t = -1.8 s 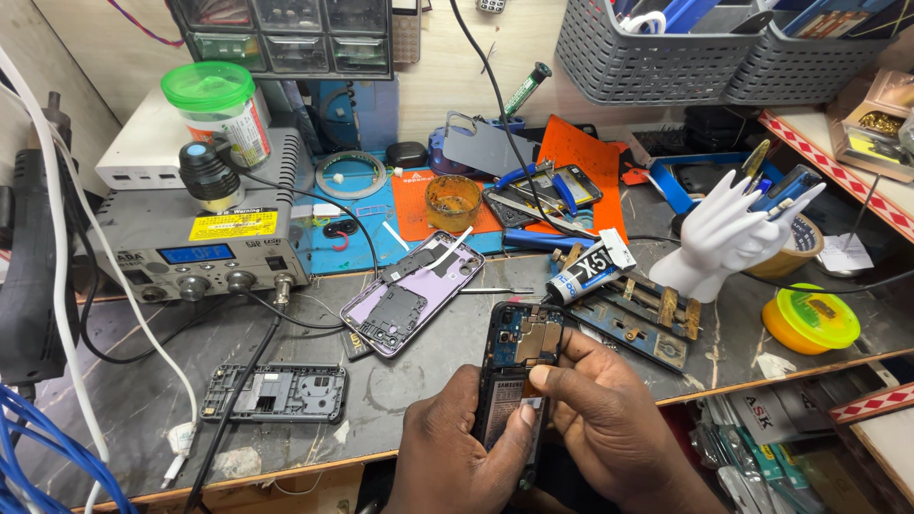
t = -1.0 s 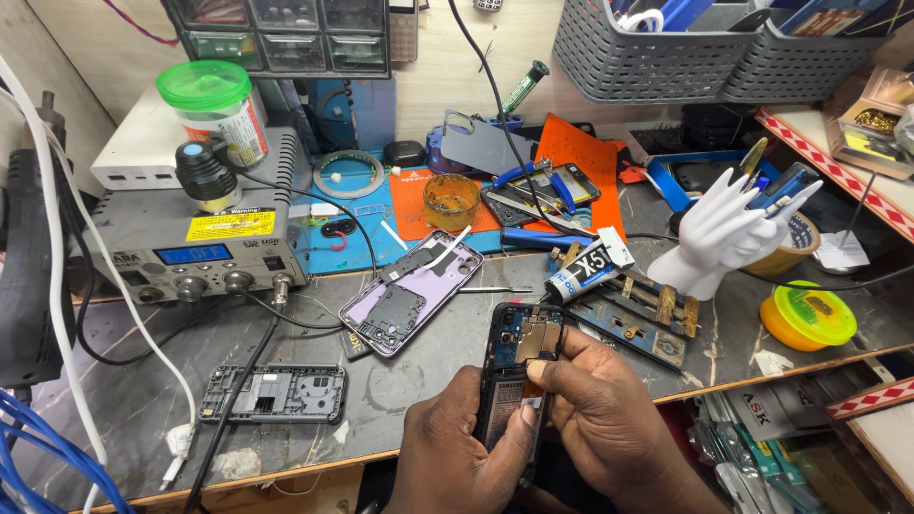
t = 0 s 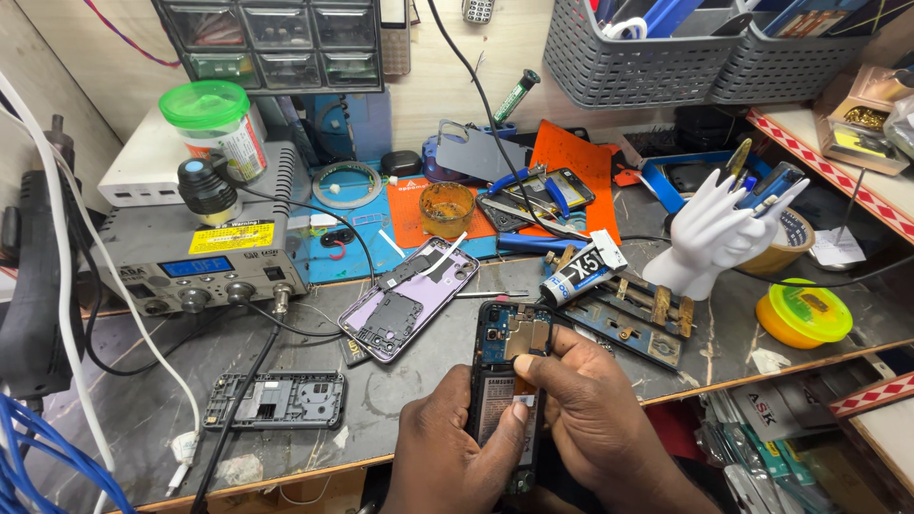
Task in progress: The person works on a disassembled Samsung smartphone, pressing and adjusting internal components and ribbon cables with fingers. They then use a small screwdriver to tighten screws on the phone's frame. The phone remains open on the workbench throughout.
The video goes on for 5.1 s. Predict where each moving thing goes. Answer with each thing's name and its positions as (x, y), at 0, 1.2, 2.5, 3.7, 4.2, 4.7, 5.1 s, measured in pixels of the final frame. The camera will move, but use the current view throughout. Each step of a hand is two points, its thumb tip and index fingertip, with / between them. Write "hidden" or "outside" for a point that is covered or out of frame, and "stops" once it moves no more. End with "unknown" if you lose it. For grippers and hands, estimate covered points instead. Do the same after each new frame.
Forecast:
opened Samsung smartphone: (507, 388) (510, 395) (505, 408) (482, 406) (491, 412) stops
left hand: (521, 407)/(504, 394) (526, 400)/(517, 371) (511, 387)/(505, 377) (491, 394)/(473, 355) (499, 399)/(482, 379) (494, 391)/(480, 380) (495, 392)/(485, 379)
right hand: (525, 358)/(512, 344) (537, 364)/(515, 358) (532, 381)/(511, 374) (516, 400)/(494, 371) (512, 381)/(497, 388) (513, 384)/(497, 388) (513, 384)/(506, 392)

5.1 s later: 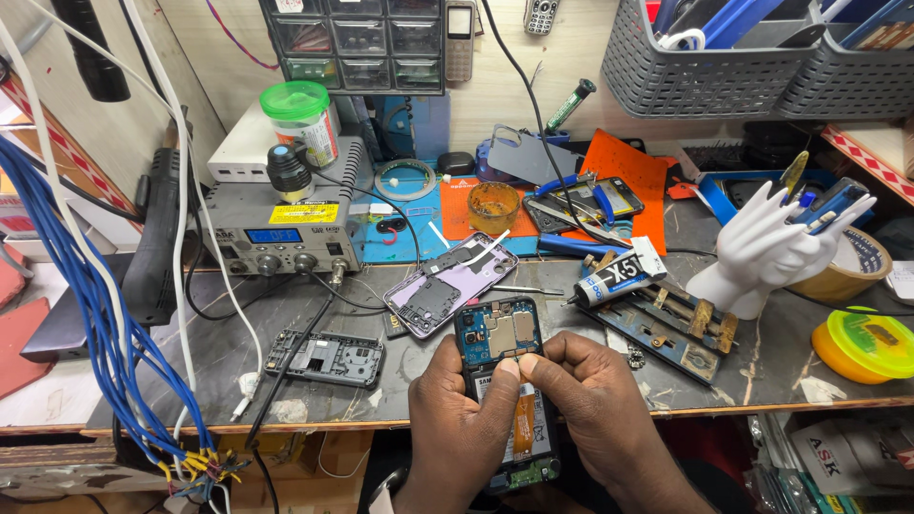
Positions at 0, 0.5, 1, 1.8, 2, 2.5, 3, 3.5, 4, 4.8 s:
opened Samsung smartphone: (507, 388) (508, 390) (507, 386) (508, 390) (508, 387) (505, 384) (494, 372) (493, 373) (489, 374) (485, 369)
left hand: (511, 363)/(504, 352) (511, 361)/(504, 354) (512, 359)/(502, 357) (513, 361)/(500, 360) (512, 354)/(502, 355) (514, 363)/(501, 344) (501, 352)/(493, 335) (499, 352)/(488, 334) (494, 350)/(482, 333) (503, 362)/(481, 325)
right hand: (531, 362)/(525, 371) (531, 366)/(515, 365) (533, 358)/(516, 367) (532, 361)/(518, 370) (527, 376)/(512, 358) (523, 400)/(506, 357) (513, 441)/(508, 328) (516, 442)/(532, 307) (515, 448)/(548, 320) (513, 443)/(554, 305)

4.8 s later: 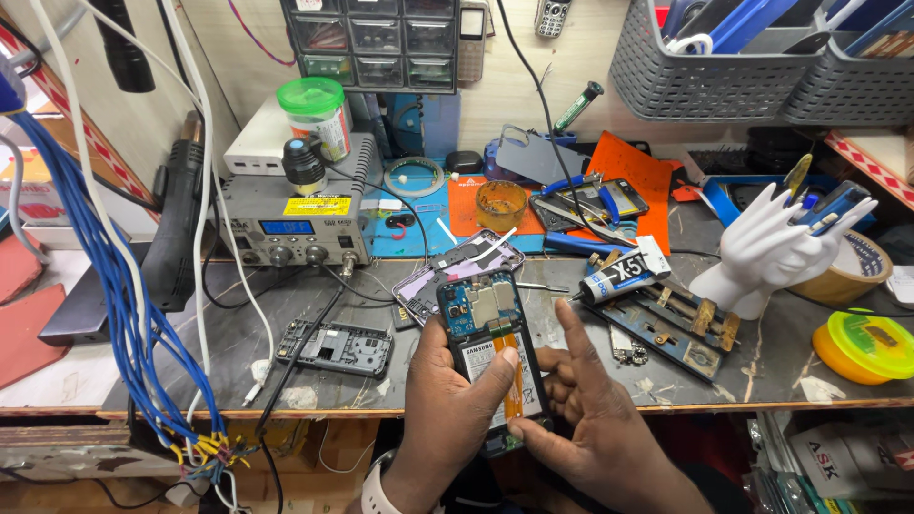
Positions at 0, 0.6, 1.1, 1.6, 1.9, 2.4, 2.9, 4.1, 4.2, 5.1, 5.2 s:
opened Samsung smartphone: (493, 360) (495, 343) (494, 341) (490, 342) (492, 333) (341, 371) (366, 390) (443, 311) (444, 312) (456, 315) (459, 313)
small black plastic speaker cover: (456, 257) (456, 257) (456, 257) (456, 257) (456, 257) (456, 257) (455, 251) (556, 349) (553, 358) (507, 369) (507, 369)
left hand: (511, 353)/(490, 317) (513, 372)/(496, 322) (517, 373)/(493, 320) (515, 379)/(491, 318) (499, 361)/(481, 306) (358, 391)/(339, 334) (375, 415)/(358, 342) (455, 362)/(436, 292) (455, 364)/(439, 291) (471, 372)/(441, 288) (472, 373)/(441, 287)
right hand: (519, 433)/(562, 300) (521, 405)/(544, 308) (538, 391)/(547, 310) (529, 403)/(547, 313) (534, 396)/(540, 303) (496, 281)/(497, 258) (454, 263)/(447, 255) (575, 344)/(578, 312) (571, 353)/(575, 324) (517, 355)/(522, 349) (520, 352)/(524, 345)

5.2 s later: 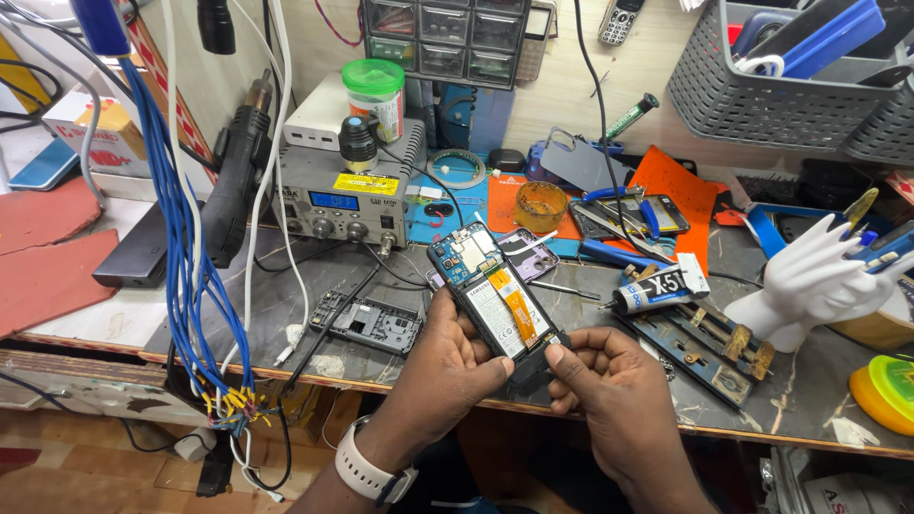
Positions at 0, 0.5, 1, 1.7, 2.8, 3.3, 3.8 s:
left hand: (507, 363)/(483, 276) (512, 368)/(475, 265) (512, 372)/(483, 265) (529, 380)/(527, 321) (535, 382)/(527, 340) (527, 368)/(531, 347) (520, 361)/(525, 343)
right hand: (553, 350)/(555, 344) (551, 350)/(570, 335) (525, 328)/(526, 326) (533, 331)/(525, 319) (551, 358)/(546, 334) (544, 347)/(554, 306) (543, 345)/(547, 306)

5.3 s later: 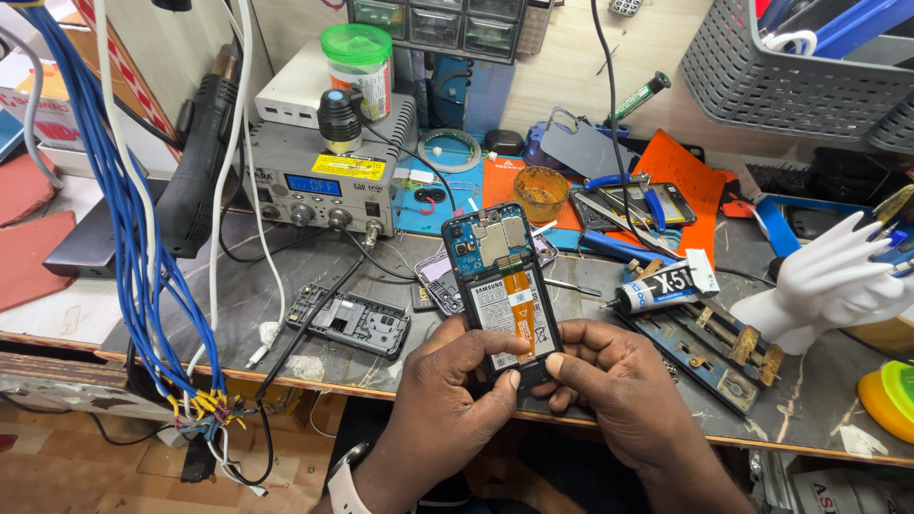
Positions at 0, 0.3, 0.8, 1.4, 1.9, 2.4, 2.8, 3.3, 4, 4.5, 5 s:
opened Samsung smartphone: (503, 296) (503, 297) (511, 295) (521, 300) stops
small black plastic speaker cover: (528, 373) (529, 371) (536, 372) (541, 374) (539, 377) (539, 376) (538, 378) (540, 372) (541, 376) (544, 385) (537, 380)
left hand: (513, 383)/(521, 350) (512, 381)/(520, 344) (516, 379)/(529, 346) (525, 383)/(535, 343) (526, 384)/(534, 346) (523, 381)/(537, 344) (512, 385)/(535, 339) (510, 382)/(534, 338) (515, 385)/(536, 338) (519, 397)/(544, 354) (518, 386)/(538, 348)
right hand: (553, 362)/(534, 341) (554, 362)/(536, 343) (558, 364)/(542, 345) (556, 374)/(547, 347) (555, 369)/(545, 352) (547, 379)/(543, 347) (552, 379)/(547, 345) (576, 372)/(551, 342) (568, 365)/(553, 344) (558, 374)/(547, 351) (558, 376)/(546, 349)

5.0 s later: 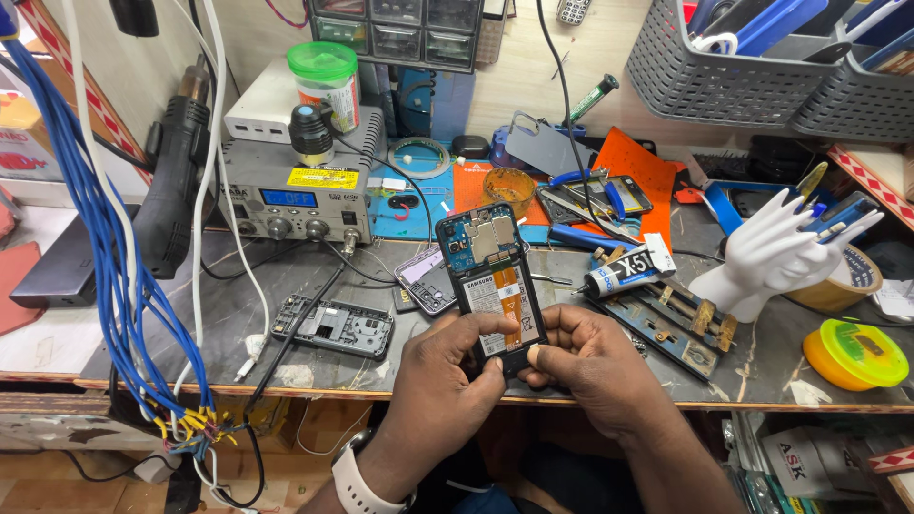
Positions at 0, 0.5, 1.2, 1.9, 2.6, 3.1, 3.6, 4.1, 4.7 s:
opened Samsung smartphone: (494, 290) (418, 275) (281, 372) (566, 303) hidden hidden hidden (617, 234) (525, 289)
small black plastic speaker cover: (514, 360) (465, 330) (340, 437) (567, 377) hidden hidden hidden (610, 281) (533, 365)
left hand: (496, 365)/(512, 328) (453, 350)/(442, 288) (316, 465)/(306, 385) (570, 386)/(579, 327) (389, 111)/(372, 87) (122, 112)/(27, 74) outside (87, 325)/(71, 318) (534, 355)/(534, 353)
right hand: (533, 356)/(520, 333) (550, 333)/(534, 315) (522, 367)/(520, 337) (576, 378)/(554, 328) (794, 399)/(789, 378) (783, 365)/(780, 348) (716, 309)/(712, 295) (625, 275)/(614, 251) (539, 358)/(518, 311)

